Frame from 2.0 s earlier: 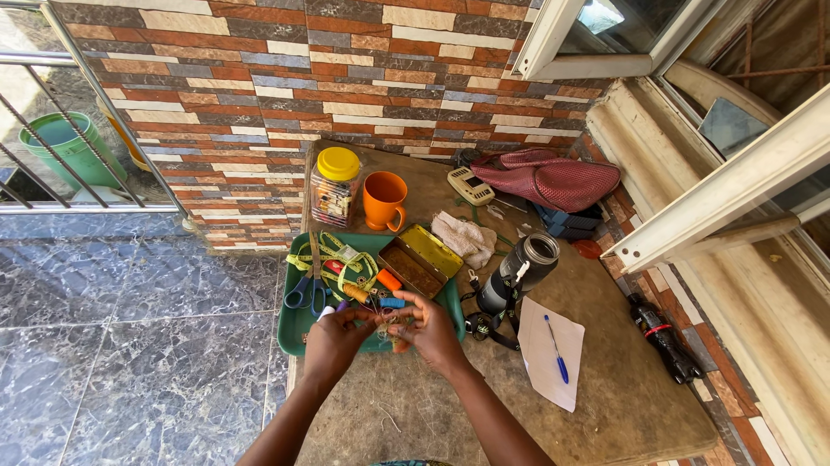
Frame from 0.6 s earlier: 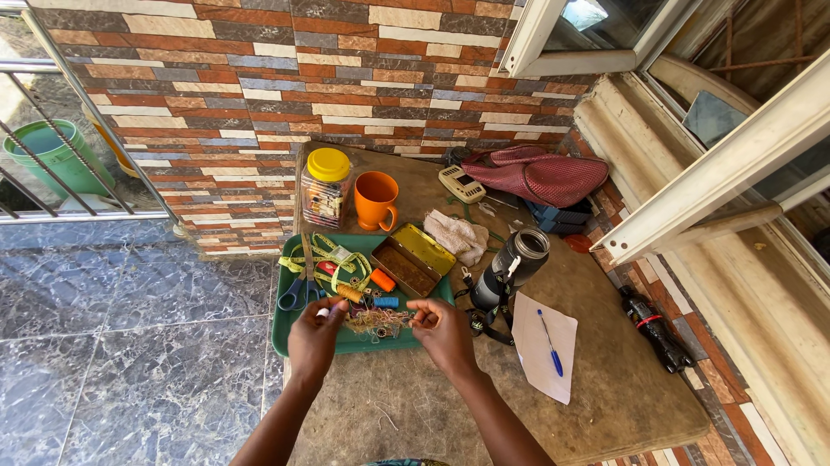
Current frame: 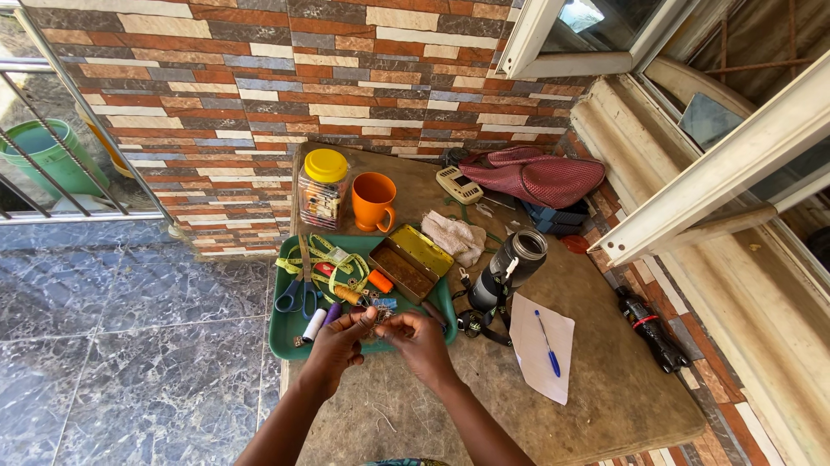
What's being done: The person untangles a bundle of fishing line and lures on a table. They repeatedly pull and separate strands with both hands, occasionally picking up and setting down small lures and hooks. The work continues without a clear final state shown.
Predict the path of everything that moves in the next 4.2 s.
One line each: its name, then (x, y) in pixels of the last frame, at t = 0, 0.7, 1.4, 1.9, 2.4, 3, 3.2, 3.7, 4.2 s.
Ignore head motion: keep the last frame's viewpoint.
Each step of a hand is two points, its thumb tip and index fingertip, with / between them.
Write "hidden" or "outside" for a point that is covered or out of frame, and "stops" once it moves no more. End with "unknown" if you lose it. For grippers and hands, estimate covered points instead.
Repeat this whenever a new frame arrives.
tangled bundle of thread: (377, 320) (370, 328) (368, 317) (380, 307) (370, 331) (365, 327) (374, 328) (373, 327) (356, 325)
left hand: (370, 311)/(372, 328) (360, 305)/(367, 326) (350, 300)/(344, 313) (374, 309)/(366, 317) (367, 321)/(364, 328) (356, 304)/(356, 329) (363, 319)/(365, 322) (367, 319)/(372, 329) (345, 315)/(351, 330)
right hand: (380, 328)/(386, 330) (376, 316)/(379, 317) (384, 316)/(387, 316) (398, 301)/(398, 301) (382, 320)/(386, 318) (379, 324)/(385, 327) (386, 321)/(391, 324) (382, 323)/(387, 323) (438, 295)/(439, 298)

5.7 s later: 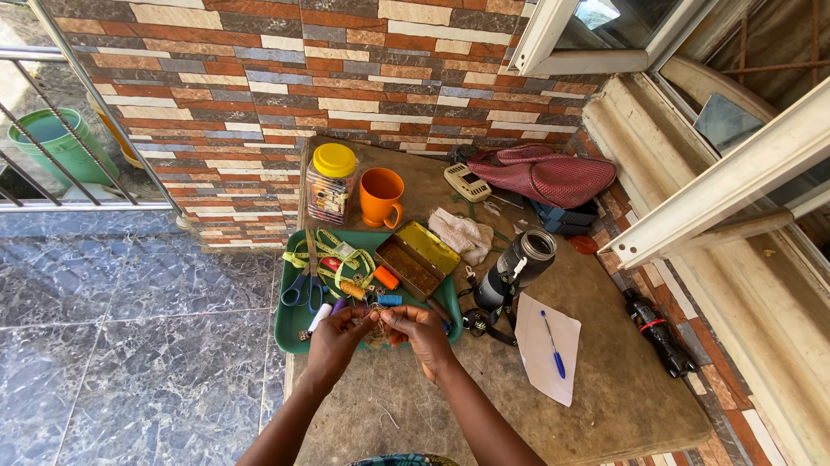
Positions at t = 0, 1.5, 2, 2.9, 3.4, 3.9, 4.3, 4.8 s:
tangled bundle of thread: (377, 326) (372, 330) (372, 329) (374, 326) (382, 322) (382, 314) (355, 337) (393, 328)
left hand: (377, 316)/(371, 313) (375, 326)/(361, 331) (349, 325)/(350, 326) (376, 321)/(366, 316) (366, 325)/(357, 321) (353, 318)/(349, 319) (344, 306)/(355, 304) (355, 301)/(354, 298)
right hand: (388, 314)/(383, 321) (386, 322)/(385, 319) (389, 327)/(390, 320) (385, 317)/(388, 312) (407, 311)/(408, 308) (438, 294)/(438, 291) (372, 336)/(370, 311) (390, 320)/(391, 312)

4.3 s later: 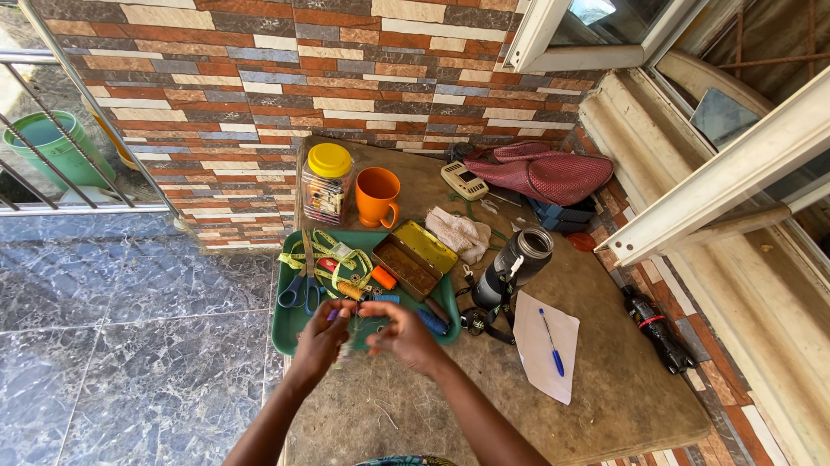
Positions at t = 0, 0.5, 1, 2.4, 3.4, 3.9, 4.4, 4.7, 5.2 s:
tangled bundle of thread: (353, 339) (391, 330) (380, 337) (377, 329) (381, 323) (381, 328) (381, 332) (387, 328) (377, 329)
left hand: (342, 309)/(353, 307) (352, 303)/(352, 300) (375, 328)/(369, 321) (331, 297)/(334, 304) (366, 310)/(359, 308) (367, 311)/(362, 318) (366, 314)/(361, 316) (370, 315)/(368, 309) (366, 310)/(366, 311)
right hand: (370, 338)/(368, 313) (388, 322)/(389, 314) (390, 315)/(390, 308) (390, 326)/(391, 328) (388, 302)/(391, 306) (385, 309)/(388, 309) (384, 310)/(385, 317) (391, 302)/(387, 311) (382, 311)/(383, 315)

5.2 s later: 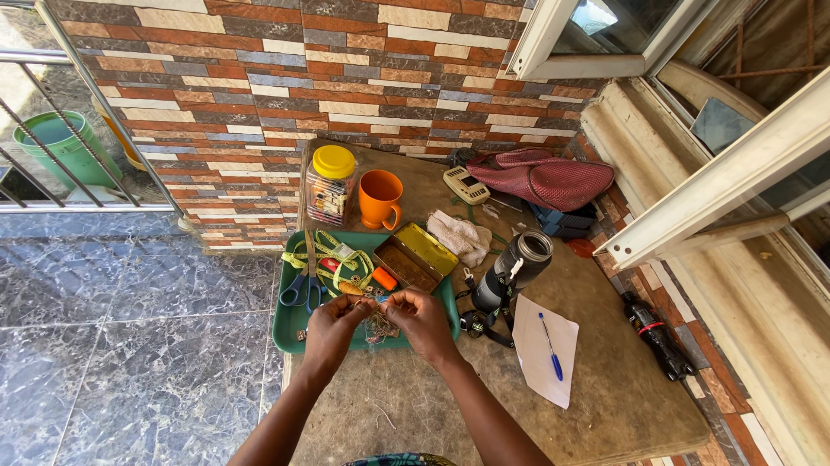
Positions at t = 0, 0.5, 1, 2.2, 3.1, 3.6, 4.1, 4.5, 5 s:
tangled bundle of thread: (380, 324) (382, 336) (363, 328) (370, 314) (372, 317) (377, 318) (378, 302) (362, 294) (377, 302)
left hand: (370, 305)/(369, 307) (374, 316)/(373, 314) (346, 301)/(346, 304) (333, 296)/(333, 312) (373, 319)/(359, 306) (363, 308)/(359, 313) (373, 311)/(368, 313) (350, 296)/(355, 305) (366, 301)/(359, 297)
right hand: (385, 306)/(386, 310) (388, 313)/(386, 314) (376, 320)/(375, 321) (411, 311)/(409, 300) (384, 328)/(386, 294) (411, 310)/(406, 293) (389, 306)/(387, 313) (405, 300)/(401, 308) (394, 297)/(391, 303)

